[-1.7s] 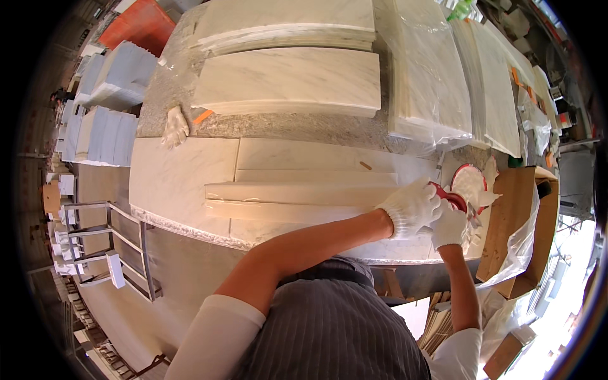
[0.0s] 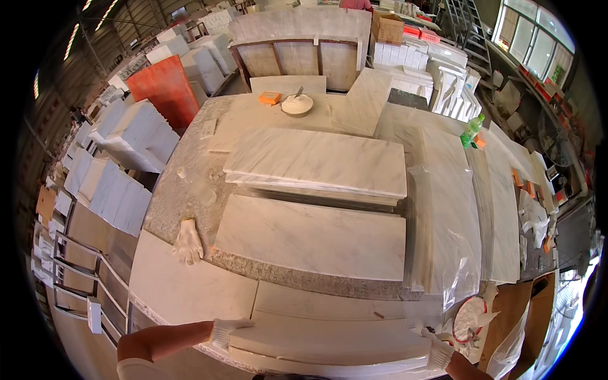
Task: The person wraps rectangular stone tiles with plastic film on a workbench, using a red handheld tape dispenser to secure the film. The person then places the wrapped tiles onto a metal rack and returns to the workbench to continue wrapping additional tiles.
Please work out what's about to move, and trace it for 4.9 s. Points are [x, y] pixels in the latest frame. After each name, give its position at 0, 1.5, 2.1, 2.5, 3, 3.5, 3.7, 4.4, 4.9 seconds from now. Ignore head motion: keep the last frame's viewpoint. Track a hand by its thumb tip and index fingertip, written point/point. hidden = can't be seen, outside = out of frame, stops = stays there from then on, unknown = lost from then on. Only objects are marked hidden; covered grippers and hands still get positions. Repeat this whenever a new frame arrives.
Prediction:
long white cardboard box of tiles: [328, 346] [327, 345] [322, 345] [317, 358] [315, 362] [323, 364] [323, 372] [331, 367] [314, 362]
left hand: [253, 324]/[257, 337] [253, 321]/[257, 318] [241, 341]/[239, 320] [227, 346]/[224, 329] [240, 364]/[229, 341] [244, 354]/[232, 331] [244, 353]/[227, 327] [252, 349]/[252, 343] [297, 379]/[304, 345]
right hand: [422, 326]/[409, 334] [404, 327]/[400, 320] [410, 354]/[412, 343] [423, 377]/[427, 359] [409, 362]/[416, 340] [412, 366]/[414, 354] outside/[413, 368] [287, 367]/[296, 351] [382, 379]/[395, 358]

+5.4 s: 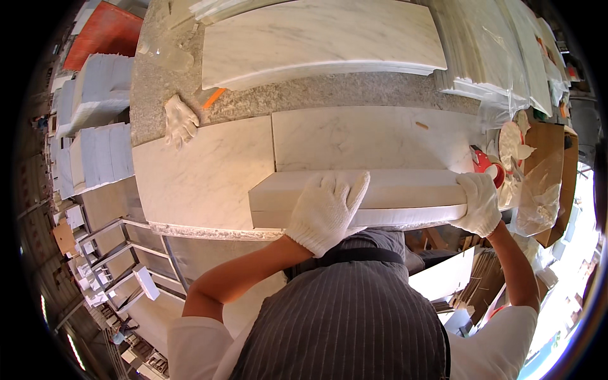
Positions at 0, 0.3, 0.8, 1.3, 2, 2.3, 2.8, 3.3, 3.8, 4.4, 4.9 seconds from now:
long white cardboard box of tiles: [361, 199] [367, 201] [386, 196] [387, 196] [364, 206] [353, 203] [345, 204] [345, 204] [345, 204] [350, 187] [352, 214]
red tape dispenser: [487, 168] [487, 168] [488, 168] [477, 163] [419, 206] [396, 212] [397, 221] [383, 222] [347, 220] [343, 217] [338, 212]
left hand: [360, 227]/[361, 176] [359, 222]/[359, 176] [344, 224]/[345, 179] [342, 220]/[345, 174] [348, 213]/[352, 175] [355, 211]/[357, 170] [369, 233]/[373, 219] [344, 213]/[355, 216] [210, 199]/[223, 204] [271, 191]/[270, 186] [275, 223]/[258, 177]
right hand: [448, 212]/[459, 179] [445, 214]/[458, 182] [483, 186]/[494, 171] [472, 179]/[483, 170] [432, 249]/[417, 199] [409, 248]/[400, 227] [410, 256]/[404, 237] [408, 252]/[396, 221] [368, 251]/[364, 217] [366, 249]/[359, 213] [363, 245]/[352, 205]

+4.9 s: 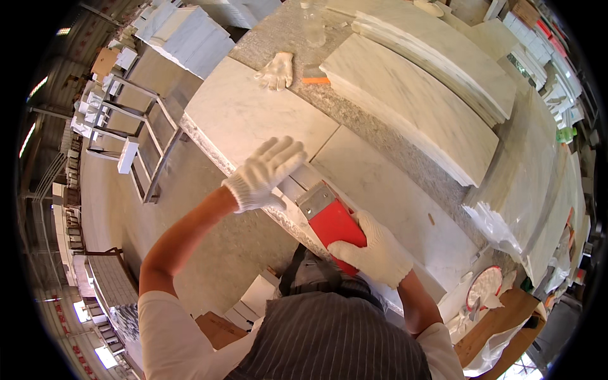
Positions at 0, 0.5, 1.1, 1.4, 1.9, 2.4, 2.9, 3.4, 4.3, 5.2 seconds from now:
long white cardboard box of tiles: [351, 213] [385, 244] [379, 248] [385, 250] [375, 251] [374, 247] [361, 242] [356, 243] [343, 231] [336, 236]
red tape dispenser: [333, 220] [385, 271] [449, 325] [446, 318] [442, 293] [451, 287] stops
left hand: [282, 193]/[304, 151] [305, 206]/[328, 166] [395, 297]/[421, 267] [409, 303]/[437, 284] [418, 302]/[417, 296] [390, 239]/[403, 213] [305, 146]/[311, 154] [302, 165]/[310, 171] [304, 186]/[308, 196] [313, 178]/[314, 191]
right hand: [335, 248]/[347, 221] [390, 294]/[400, 269] [450, 341]/[457, 331] [447, 327]/[451, 321] [434, 298]/[438, 299] [444, 290]/[453, 279] [455, 280]/[437, 270] [449, 294]/[434, 291] unknown

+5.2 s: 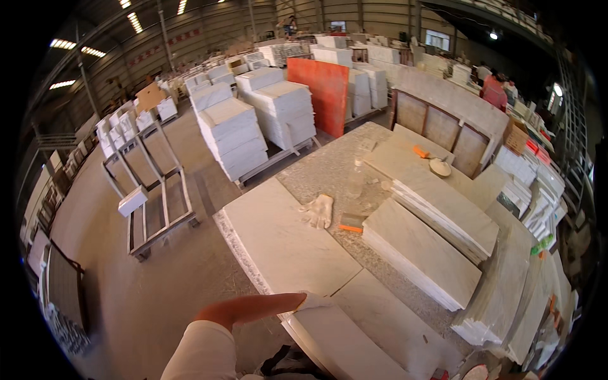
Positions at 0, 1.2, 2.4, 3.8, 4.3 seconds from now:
long white cardboard box of tiles: [347, 350] [194, 294] [117, 236] [90, 212] [83, 209]
left hand: [333, 304]/[329, 314] [160, 286]/[169, 297] [102, 257]/[110, 267] [83, 227]/[87, 233] [78, 218]/[82, 223]

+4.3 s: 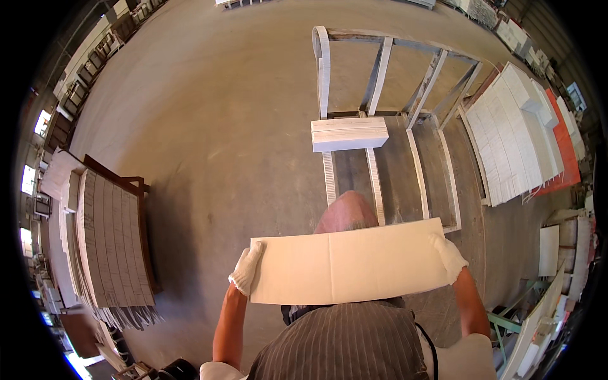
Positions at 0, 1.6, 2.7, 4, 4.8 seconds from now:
long white cardboard box of tiles: [347, 264] [357, 168] [351, 166] [352, 162] [349, 165]
left hand: [259, 243]/[270, 250] [308, 154]/[315, 164] [308, 165]/[311, 166] [300, 152]/[305, 153] [298, 153]/[304, 154]
right hand: [432, 236]/[424, 238] [399, 157]/[395, 169] [394, 159]/[384, 160] [371, 153]/[371, 155] [377, 167]/[370, 165]

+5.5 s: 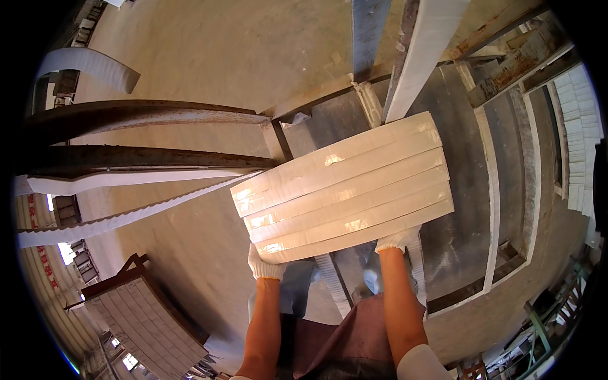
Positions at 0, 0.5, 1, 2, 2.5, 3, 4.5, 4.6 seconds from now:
long white cardboard box of tiles: [357, 228] [354, 227] [358, 228] [359, 236] [360, 240] [362, 240] [350, 258] [350, 258]
right hand: [419, 209]/[405, 193] [376, 223]/[389, 211] [377, 222]/[388, 211] [372, 222]/[381, 208] [372, 225]/[381, 213] [374, 226]/[382, 214] [468, 320]/[459, 316] [491, 333]/[482, 331]

